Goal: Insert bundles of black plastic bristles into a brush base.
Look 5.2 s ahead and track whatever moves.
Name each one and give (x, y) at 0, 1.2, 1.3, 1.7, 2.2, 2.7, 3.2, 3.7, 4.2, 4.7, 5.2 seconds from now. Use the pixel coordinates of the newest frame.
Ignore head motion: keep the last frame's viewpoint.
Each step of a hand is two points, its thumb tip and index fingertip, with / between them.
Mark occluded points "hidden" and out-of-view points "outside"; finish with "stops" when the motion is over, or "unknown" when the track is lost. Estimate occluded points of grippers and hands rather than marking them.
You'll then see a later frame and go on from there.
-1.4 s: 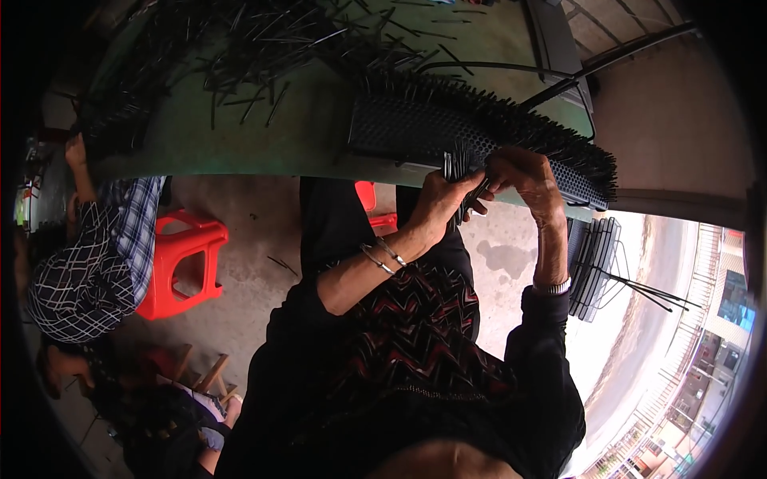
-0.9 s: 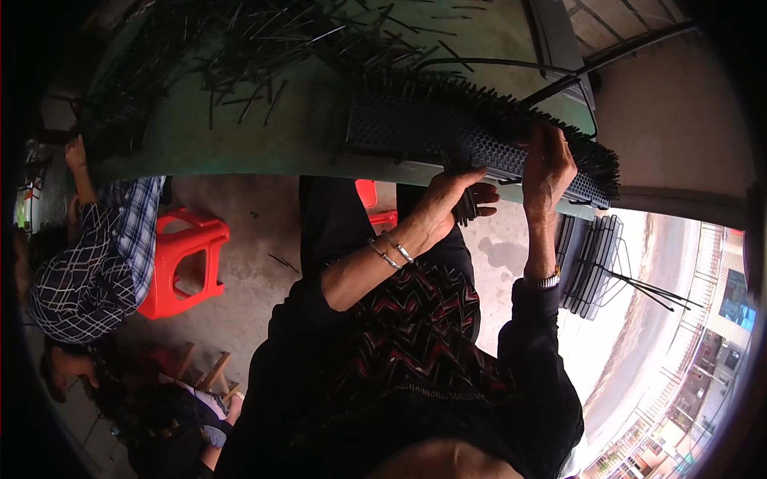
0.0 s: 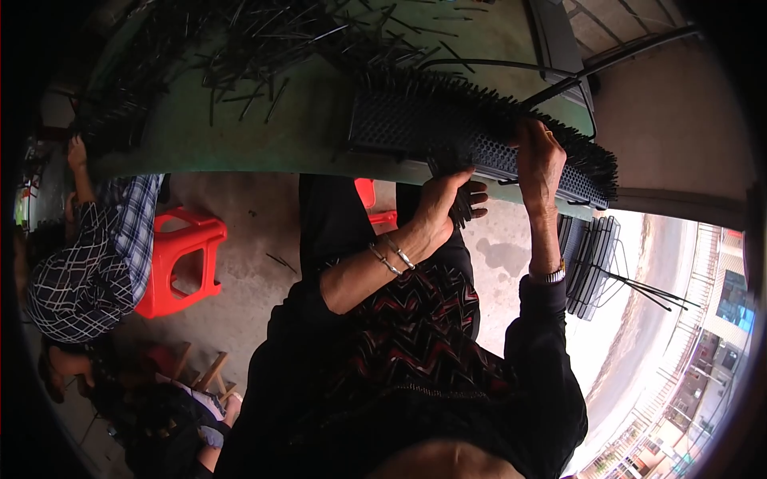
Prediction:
left hand: (472, 169)/(477, 173) (492, 175)/(497, 190) (493, 178)/(497, 193) (483, 172)/(486, 183) (478, 169)/(480, 174) (479, 171)/(483, 174) (473, 167)/(481, 173) (467, 165)/(474, 168) (463, 163)/(464, 172) (469, 165)/(473, 171) (477, 166)/(479, 173)
right hand: (523, 128)/(520, 119) (495, 164)/(490, 160) (497, 154)/(490, 157) (504, 154)/(496, 155) (510, 153)/(501, 153) (524, 113)/(522, 107) (521, 115)/(519, 111) (515, 114)/(514, 107) (502, 112)/(504, 105) (495, 131)/(499, 114) (492, 151)/(486, 147)

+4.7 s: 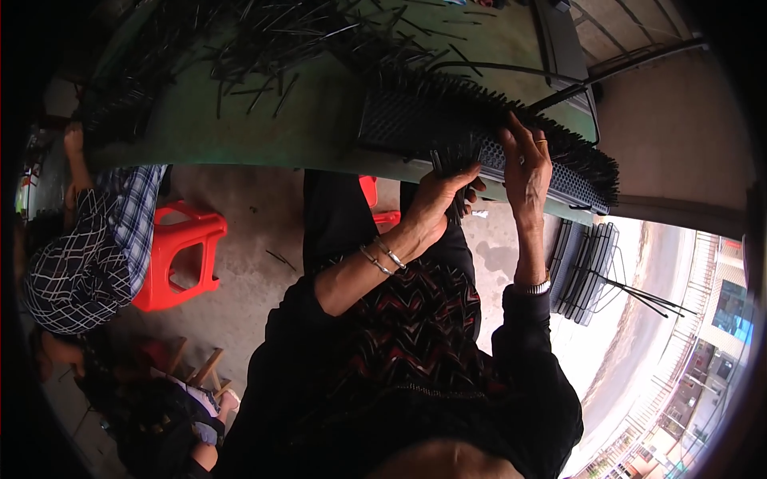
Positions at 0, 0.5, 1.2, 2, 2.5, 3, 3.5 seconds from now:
right hand: (503, 135)/(508, 119) (500, 153)/(494, 150) (510, 159)/(503, 154) (534, 138)/(538, 135) (523, 136)/(523, 129) (518, 133)/(519, 122) (518, 131)/(519, 123)

